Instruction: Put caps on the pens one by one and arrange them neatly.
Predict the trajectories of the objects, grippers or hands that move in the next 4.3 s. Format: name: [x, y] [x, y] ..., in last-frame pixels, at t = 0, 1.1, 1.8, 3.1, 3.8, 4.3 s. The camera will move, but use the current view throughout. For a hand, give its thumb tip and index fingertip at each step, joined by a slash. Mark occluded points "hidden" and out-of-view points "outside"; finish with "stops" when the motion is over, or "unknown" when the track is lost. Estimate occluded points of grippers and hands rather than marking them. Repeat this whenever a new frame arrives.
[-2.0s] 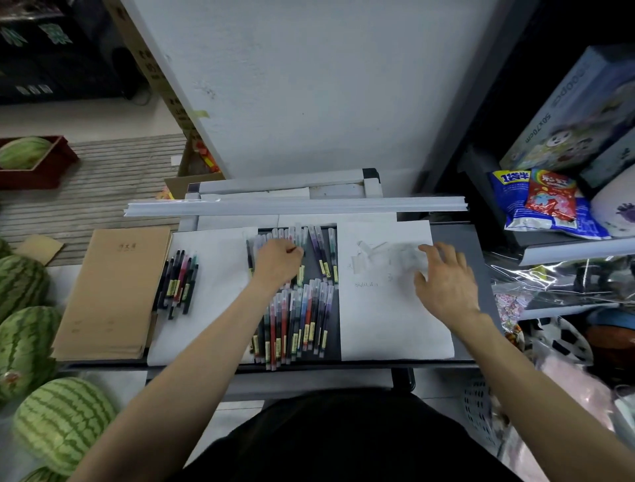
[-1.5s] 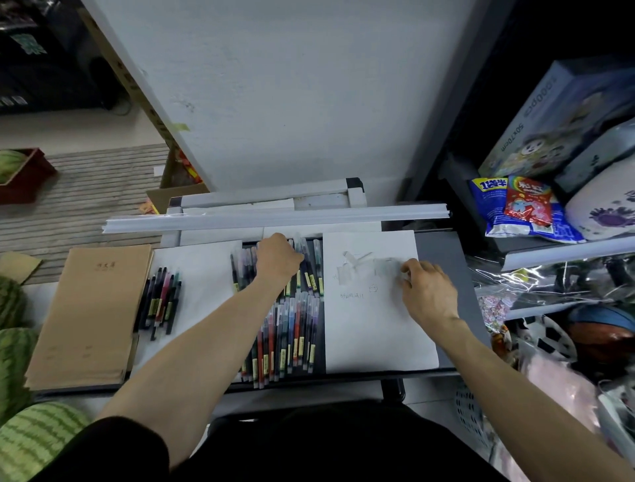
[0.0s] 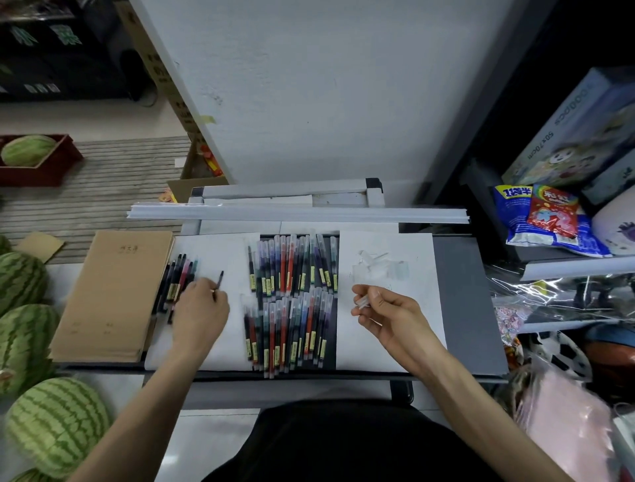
black gel pen: [216, 290] [318, 323] [305, 327] hidden hidden hidden
pink gel pen: [183, 278] [183, 278] [183, 278] [179, 276] [208, 274] [299, 292]
clear pen cap: [362, 301] [337, 305] [316, 298] hidden hidden hidden
clear pen cap: hidden hidden hidden [400, 287] [367, 294] [361, 284]
left hand: [215, 293]/[216, 297] [323, 313]/[338, 329] [310, 308]/[323, 316] [191, 286]/[194, 283] [210, 278]/[213, 272] [305, 296]/[309, 306]
right hand: [369, 292]/[357, 301] [346, 291]/[332, 299] [349, 294]/[343, 297] [403, 292]/[399, 286] [367, 298]/[364, 289] [364, 282]/[352, 270]

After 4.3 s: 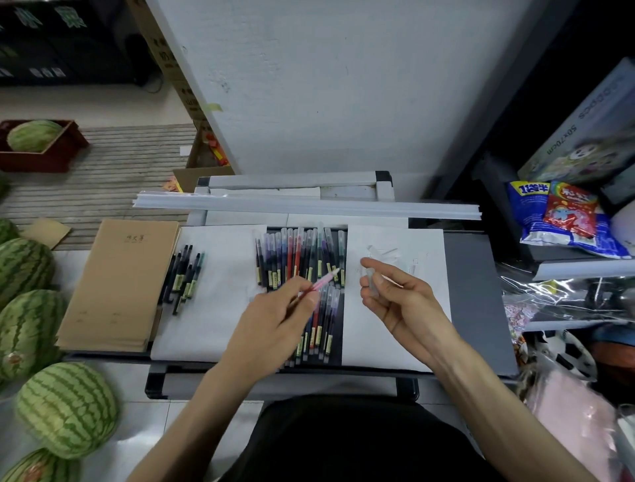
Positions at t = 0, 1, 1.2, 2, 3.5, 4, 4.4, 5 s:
pink gel pen: [310, 290] [340, 305] [340, 306] [314, 324] hidden hidden hidden hidden
green gel pen: [195, 275] [195, 275] [195, 275] [195, 275] [195, 275] [195, 275] [191, 284] [259, 299]
clear pen cap: [371, 281] [370, 279] [360, 284] [334, 300] hidden hidden hidden hidden
clear pen cap: hidden hidden hidden hidden [379, 296] [328, 306] [320, 308] [311, 275]
left hand: [314, 293]/[318, 302] [337, 304]/[340, 316] [336, 303]/[348, 315] [314, 321]/[318, 338] [224, 292]/[222, 285] [194, 285]/[191, 288] [197, 291]/[185, 303] [263, 293]/[273, 308]
right hand: [374, 279]/[362, 266] [381, 268]/[374, 261] [371, 274]/[365, 268] [361, 303]/[356, 294] [379, 301]/[370, 286] [325, 315]/[323, 301] [316, 318]/[315, 306] [317, 269]/[311, 262]

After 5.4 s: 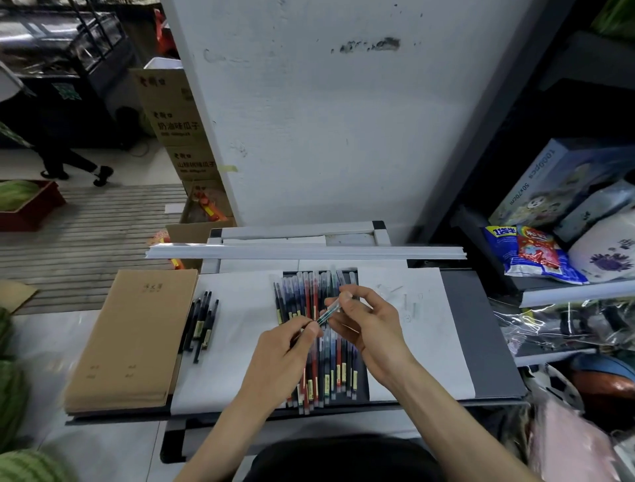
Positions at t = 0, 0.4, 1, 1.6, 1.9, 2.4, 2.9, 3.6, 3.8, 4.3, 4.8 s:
green gel pen: [314, 325] [316, 329] [307, 336] [273, 362] [281, 369] [284, 370] [279, 363] stops
black gel pen: hidden hidden hidden hidden hidden [209, 323] [209, 323] [249, 324] [283, 325] [317, 328] [321, 331]
clear pen cap: [337, 304] [334, 312] [313, 311] [270, 337] hidden hidden hidden hidden hidden hidden hidden
clear pen cap: hidden hidden hidden hidden [415, 317] [390, 325] [353, 330] [347, 328] [347, 322] [349, 308] [337, 313]
left hand: [314, 322]/[325, 335] [313, 321]/[324, 346] [311, 346]/[308, 354] [266, 352]/[262, 350] [286, 357]/[275, 356] [285, 358]/[276, 358] [253, 335]/[248, 337] [256, 325]/[251, 330] [283, 321]/[291, 335] [323, 320]/[316, 347] [324, 318]/[328, 343]
right hand: [344, 296]/[340, 292] [340, 301]/[338, 298] [356, 315]/[354, 310] [416, 327]/[416, 307] [431, 328]/[416, 321] [389, 331]/[384, 318] [356, 330]/[352, 321] [346, 337]/[344, 319] [347, 328]/[347, 311] [359, 305]/[354, 298] [345, 309]/[342, 303]

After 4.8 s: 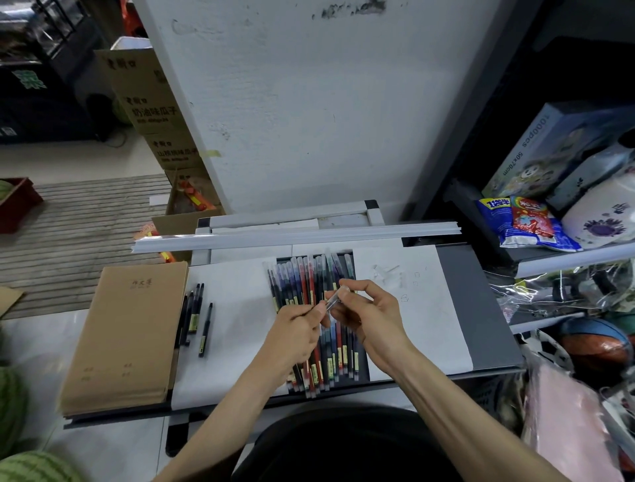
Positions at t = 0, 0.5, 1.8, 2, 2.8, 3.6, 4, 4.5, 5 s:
black gel pen: [205, 330] [205, 330] [207, 320] [208, 319] [323, 330] [337, 332] [350, 342] [365, 351] [362, 352]
clear pen cap: hidden hidden [386, 295] [371, 302] [356, 306] [348, 310] [357, 317] [360, 322] hidden
left hand: [322, 303]/[327, 328] [326, 304]/[338, 320] [236, 301]/[233, 301] [207, 326]/[204, 330] [329, 326]/[333, 343] [341, 328]/[351, 338] [351, 331]/[350, 352] [198, 322]/[200, 324] [192, 325]/[193, 328]
right hand: [343, 292]/[339, 286] [349, 289]/[344, 283] [391, 304]/[379, 288] [372, 306]/[366, 295] [363, 303]/[359, 293] [352, 309]/[347, 297] [360, 316]/[362, 294] [362, 329]/[369, 332] [389, 323]/[382, 319]

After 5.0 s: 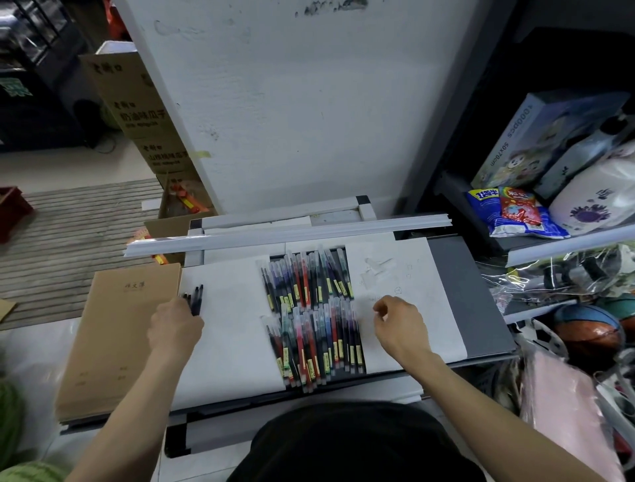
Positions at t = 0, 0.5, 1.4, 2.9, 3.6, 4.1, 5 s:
black gel pen: [195, 306] [197, 309] [310, 315] [262, 332] [268, 352] stops
black gel pen: hidden hidden [207, 313] [207, 313] [207, 313] [207, 311] [270, 317]
clear pen cap: hidden [394, 301] [363, 297] [267, 315] [261, 327] hidden hidden
clear pen cap: hidden hidden hidden hidden [380, 293] [373, 295] [355, 295]
left hand: [186, 326]/[187, 329] [190, 325]/[190, 324] [305, 312]/[319, 331] [265, 326]/[265, 350] [271, 346]/[263, 345] [205, 322]/[209, 326] [276, 320]/[283, 319]
right hand: [383, 316]/[376, 311] [404, 315]/[395, 302] [369, 294]/[363, 284] [373, 303]/[366, 284] [395, 297]/[383, 290] [373, 298]/[367, 285] [356, 293]/[348, 295]

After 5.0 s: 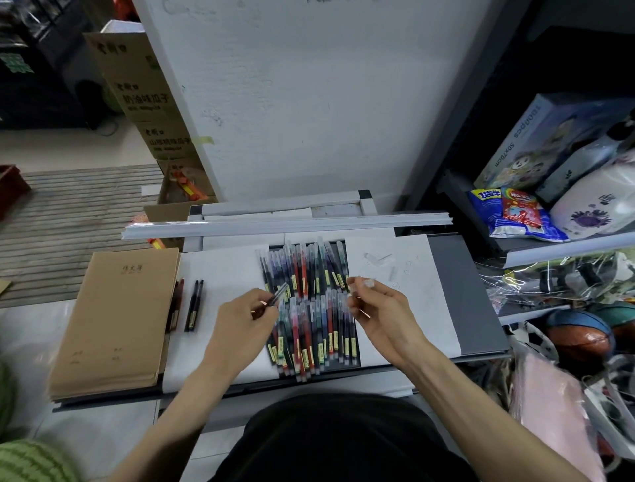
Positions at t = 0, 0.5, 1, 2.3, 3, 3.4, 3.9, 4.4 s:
black gel pen: [268, 304] [301, 318] [309, 321] [262, 279] stops
black gel pen: [195, 305] [195, 305] [195, 305] [195, 305] [199, 295] [213, 302] [303, 310] [326, 321]
clear pen cap: [353, 287] [332, 301] [323, 306] [257, 262] hidden hidden hidden hidden
clear pen cap: hidden hidden hidden [380, 302] [353, 298] [350, 297] [355, 298] [339, 308]
left hand: [273, 308]/[281, 307] [309, 316]/[316, 329] [312, 314]/[324, 331] [262, 277]/[256, 274] [197, 310]/[195, 314] [209, 312]/[209, 311] [308, 310]/[318, 326] [325, 317]/[334, 339]
right hand: [355, 284]/[347, 286] [341, 288]/[322, 298] [327, 289]/[316, 303] [391, 309]/[381, 307] [354, 298]/[349, 290] [352, 301]/[346, 290] [362, 293]/[359, 292] [346, 302]/[344, 298]

